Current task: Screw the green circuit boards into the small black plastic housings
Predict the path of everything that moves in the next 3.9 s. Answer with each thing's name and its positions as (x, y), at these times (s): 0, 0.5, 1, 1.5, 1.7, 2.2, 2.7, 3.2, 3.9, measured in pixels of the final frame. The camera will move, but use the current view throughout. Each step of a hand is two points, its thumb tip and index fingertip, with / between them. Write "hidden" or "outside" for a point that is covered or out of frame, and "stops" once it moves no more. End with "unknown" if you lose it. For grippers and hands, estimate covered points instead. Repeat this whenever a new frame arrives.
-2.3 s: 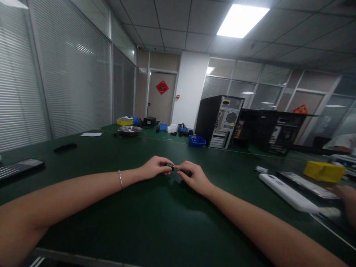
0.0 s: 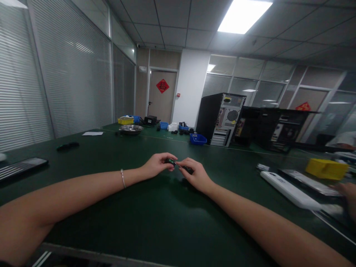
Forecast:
small black plastic housing with green circuit board: (172, 162) (172, 163) (170, 163) (171, 177) (171, 178) (167, 173) (172, 170) stops
left hand: (175, 167)/(177, 161) (176, 167)/(178, 161) (174, 161)/(176, 162) (177, 175)/(179, 180) (177, 174)/(180, 177) (172, 186)/(171, 174) (173, 177)/(178, 168) (177, 177)/(178, 166) (177, 178)/(177, 166)
right hand: (179, 169)/(177, 165) (179, 169)/(176, 165) (180, 166)/(178, 161) (180, 166)/(178, 161) (180, 167)/(178, 162) (178, 179)/(176, 174) (180, 174)/(178, 169) (179, 169)/(179, 166) (178, 170)/(177, 166)

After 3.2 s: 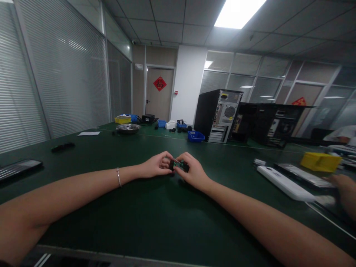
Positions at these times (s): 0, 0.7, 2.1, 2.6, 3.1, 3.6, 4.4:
small black plastic housing with green circuit board: (172, 165) (171, 165) hidden (166, 160) stops

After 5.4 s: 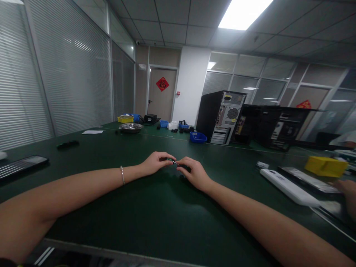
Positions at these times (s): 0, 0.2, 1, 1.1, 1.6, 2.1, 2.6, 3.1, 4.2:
small black plastic housing with green circuit board: (171, 160) (171, 160) (171, 159) (171, 160) (173, 159) (173, 160) (172, 159) (173, 159) (173, 175)
left hand: (174, 164)/(177, 161) (174, 163)/(177, 161) (172, 165)/(177, 157) (172, 166)/(178, 158) (172, 160)/(177, 157) (174, 161)/(177, 158) (174, 161)/(176, 158) (175, 160)/(177, 157) (178, 167)/(180, 170)

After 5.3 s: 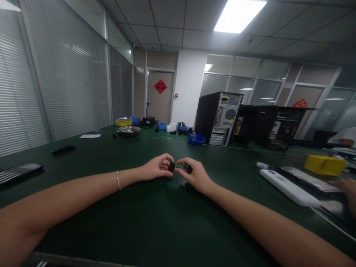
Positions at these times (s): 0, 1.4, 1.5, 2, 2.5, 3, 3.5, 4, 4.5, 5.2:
small black plastic housing with green circuit board: (171, 167) (172, 165) (172, 165) (168, 155) (110, 134) (157, 150) (171, 163) stops
left hand: (174, 176)/(176, 164) (176, 169)/(178, 165) (176, 169)/(178, 167) (169, 157)/(171, 156) (117, 129)/(118, 128) (158, 150)/(160, 150) (170, 166)/(174, 163) stops
right hand: (177, 169)/(177, 165) (175, 171)/(174, 166) (175, 172)/(174, 167) (175, 169)/(174, 161) (175, 171)/(174, 167) (177, 169)/(176, 165) (180, 163)/(180, 158) (179, 166)/(178, 160) (178, 168)/(177, 166) (178, 169)/(177, 166)

